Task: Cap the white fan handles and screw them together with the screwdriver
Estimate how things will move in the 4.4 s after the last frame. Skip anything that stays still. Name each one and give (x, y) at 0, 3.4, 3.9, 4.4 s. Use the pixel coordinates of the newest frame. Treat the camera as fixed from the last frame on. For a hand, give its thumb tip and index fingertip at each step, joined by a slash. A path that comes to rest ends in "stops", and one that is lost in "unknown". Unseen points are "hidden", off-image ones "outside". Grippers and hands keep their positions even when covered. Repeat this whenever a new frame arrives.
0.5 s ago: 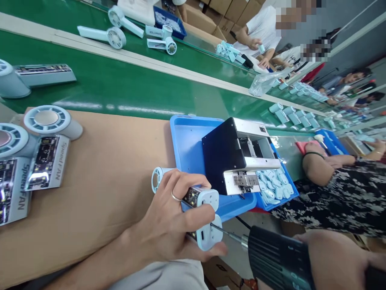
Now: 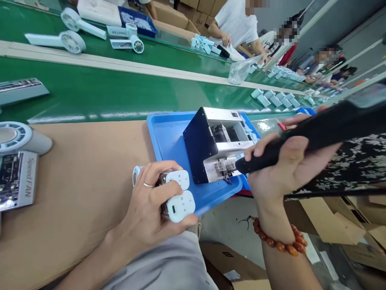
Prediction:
black electric screwdriver: (308, 135) hidden hidden (299, 193)
pair of white handheld fans: (169, 192) (165, 97) stops
white handheld fan: hidden (66, 97) (79, 92) (185, 280)
left hand: (194, 212)/(181, 194) (102, 97)/(93, 85) (106, 82)/(97, 79) outside/(183, 236)

